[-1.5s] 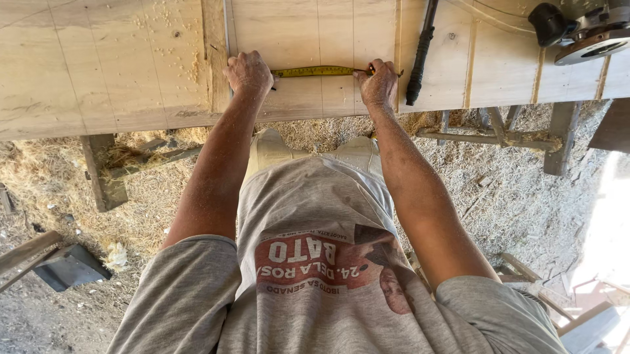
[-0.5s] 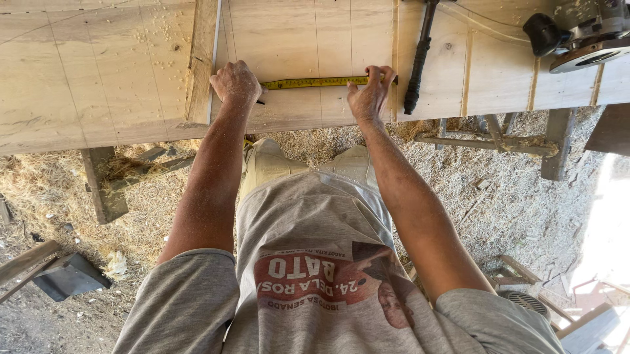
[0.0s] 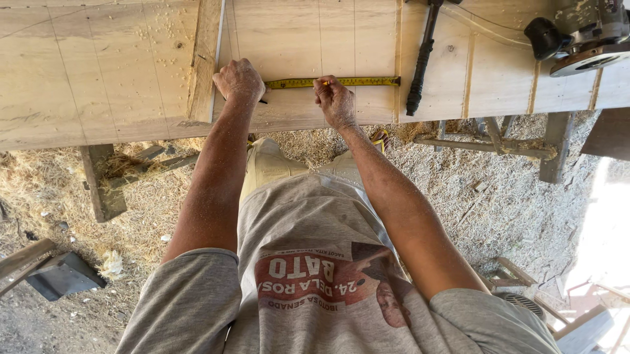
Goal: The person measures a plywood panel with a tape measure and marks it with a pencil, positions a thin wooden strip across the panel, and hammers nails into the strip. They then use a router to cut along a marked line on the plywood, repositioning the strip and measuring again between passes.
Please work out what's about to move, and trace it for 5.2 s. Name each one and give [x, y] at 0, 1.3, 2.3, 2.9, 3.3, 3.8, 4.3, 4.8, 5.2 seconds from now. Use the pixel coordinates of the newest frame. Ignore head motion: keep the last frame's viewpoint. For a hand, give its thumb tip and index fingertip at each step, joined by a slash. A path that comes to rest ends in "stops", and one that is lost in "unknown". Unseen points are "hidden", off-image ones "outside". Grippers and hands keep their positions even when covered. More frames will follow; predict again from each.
orange pencil: [325, 85] [310, 98] [293, 99] [323, 98] [325, 99] [315, 97] [308, 97] [297, 101] [297, 99]
left hand: [267, 89]/[246, 80] [252, 79]/[246, 81] [258, 80]/[250, 79] [255, 82]/[248, 82] [254, 84]/[247, 84] [254, 84]/[245, 84] [258, 84]/[248, 84] stops
right hand: [313, 78]/[313, 84] [304, 94]/[309, 93] [286, 96]/[292, 96] [315, 92]/[321, 93] [318, 95]/[324, 92] [309, 94]/[315, 92] [302, 94]/[308, 93] [291, 97]/[296, 96] [291, 96]/[297, 95]

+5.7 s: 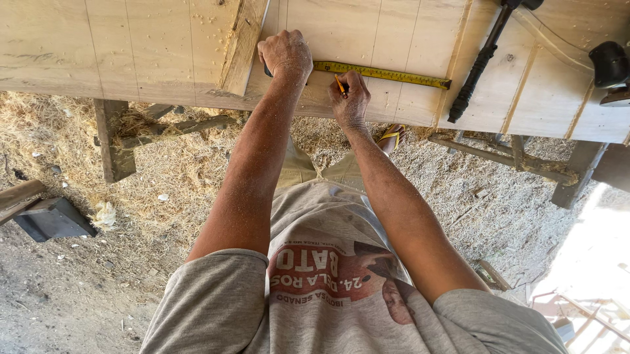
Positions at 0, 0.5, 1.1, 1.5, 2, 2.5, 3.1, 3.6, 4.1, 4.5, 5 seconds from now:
tape measure with yellow blade: [331, 67] [331, 67] [330, 67] [332, 67] [333, 67] [341, 28] [340, 19] stops
orange pencil: [341, 85] [340, 86] [340, 84] [356, 102] [405, 75] [399, 37] [404, 29] stops
left hand: [300, 55]/[289, 54] [299, 55]/[290, 56] [298, 55]/[288, 55] [298, 54]/[289, 54] [293, 55]/[287, 53] [306, 20]/[292, 10] [298, 9]/outside [306, 18]/outside [308, 21]/[288, 5] [310, 21]/outside [310, 20]/outside
right hand: [335, 79]/[342, 80] [333, 81]/[341, 81] [333, 77]/[340, 79] [349, 94]/[355, 97] [393, 64]/[391, 51] [402, 27]/[400, 17] [393, 12]/[402, 10] [390, 15]/[400, 13] stops

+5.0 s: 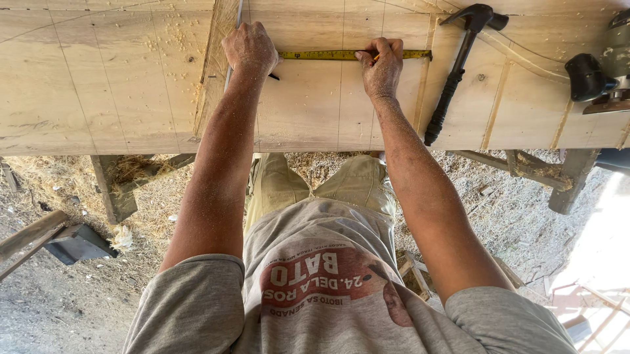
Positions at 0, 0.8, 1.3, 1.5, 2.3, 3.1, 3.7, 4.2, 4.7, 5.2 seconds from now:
orange pencil: [373, 58] [339, 66] [318, 72] [314, 74] [319, 73] [318, 74] [320, 76] [342, 111] [370, 120] [382, 125]
left hand: [281, 57]/[256, 40] [267, 48]/[260, 46] [272, 48]/[265, 43] [273, 46]/[265, 44] [275, 47]/[265, 43] [276, 47]/[265, 42] [275, 47]/[265, 44] [271, 48]/[264, 40] [287, 53]/[263, 39] [296, 55]/[263, 37]
right hand: [355, 46]/[365, 44] [368, 36]/[371, 29] [309, 66]/[316, 64] [308, 66]/[313, 69] [310, 68]/[319, 68] [311, 68]/[319, 68] [309, 66]/[318, 70] [336, 106]/[340, 106] [362, 116]/[366, 115] [374, 121]/[379, 120]

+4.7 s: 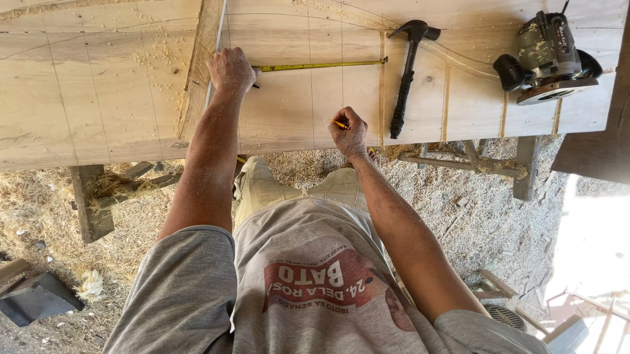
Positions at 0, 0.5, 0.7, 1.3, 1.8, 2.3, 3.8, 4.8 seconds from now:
tape measure with yellow blade: [283, 68] [287, 66] [282, 71] [179, 109] [162, 121] [144, 134] stops
orange pencil: [340, 124] [351, 127] [339, 118] [248, 115] [170, 92] [153, 104] stops
thin wooden strip: [202, 59] [202, 59] [202, 59] [202, 59] [202, 59] [197, 60] [269, 90] [270, 89]
left hand: [262, 71]/[240, 61] [270, 70]/[240, 58] [278, 78]/[248, 76] [188, 102]/[168, 96] [172, 116]/[153, 106] [226, 101]/[186, 83] [289, 130]/[260, 118] [288, 141]/[259, 120]
right hand: [333, 121]/[336, 119] [344, 124]/[347, 122] [329, 116]/[332, 112] [244, 130]/[253, 124] [159, 106]/[173, 98] [304, 83]/[317, 74] [282, 130]/[282, 111] [284, 137]/[288, 128]

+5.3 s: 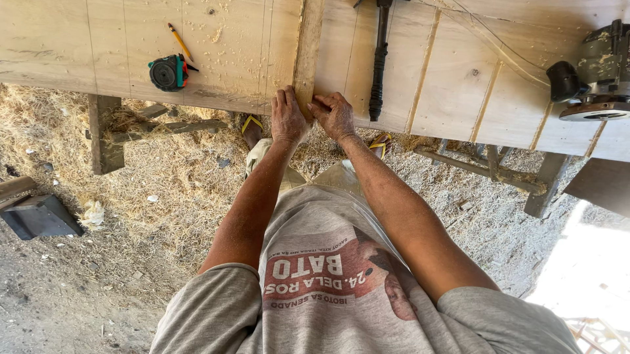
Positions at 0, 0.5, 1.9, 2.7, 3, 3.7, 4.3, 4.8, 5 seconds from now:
thin wooden strip: [307, 51] [308, 52] [307, 54] [309, 45] [309, 44] [311, 31] stops
black claw hammer: [380, 52] [380, 52] [380, 52] [380, 52] [380, 52] [382, 23] outside outside [336, 13]
left hand: [309, 106]/[288, 83] [310, 108]/[288, 83] [313, 113]/[288, 77] [305, 110]/[317, 43] stops
right hand: [307, 106]/[315, 95] [307, 105]/[315, 95] [306, 106]/[315, 89] [308, 108]/[315, 89] [332, 93]/[333, 84] [378, 68]/[389, 69] outside/[366, 24] [364, 80]/[362, 97] [367, 94]/[367, 108]

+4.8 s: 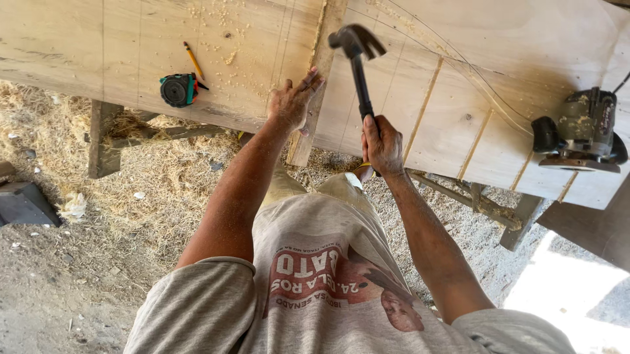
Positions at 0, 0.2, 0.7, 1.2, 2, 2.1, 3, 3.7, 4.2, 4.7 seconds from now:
thin wooden strip: [322, 57] [322, 57] [320, 55] [319, 60] [318, 65] [319, 64] [326, 49] [323, 46] [314, 76] [313, 78]
black claw hammer: [360, 84] [357, 95] [396, 81] [394, 73] [394, 15] [392, 15] outside outside [385, 70] [343, 100]
left hand: [303, 135]/[322, 76] [303, 136]/[322, 74] [306, 93]/[315, 67] [321, 84]/[341, 5] [322, 57]/[336, 14] [321, 57]/[338, 12] [323, 86]/[338, 11] [319, 76]/[335, 19] [289, 115]/[273, 112] [302, 125]/[284, 135]
right hand: [368, 119]/[364, 132] [369, 132]/[367, 143] [393, 115]/[386, 129] [391, 106]/[385, 121] [394, 44]/[388, 66] [391, 44]/[387, 67] [401, 23]/[392, 44] [389, 36]/[387, 57] [387, 101]/[384, 117] [351, 127]/[356, 138]

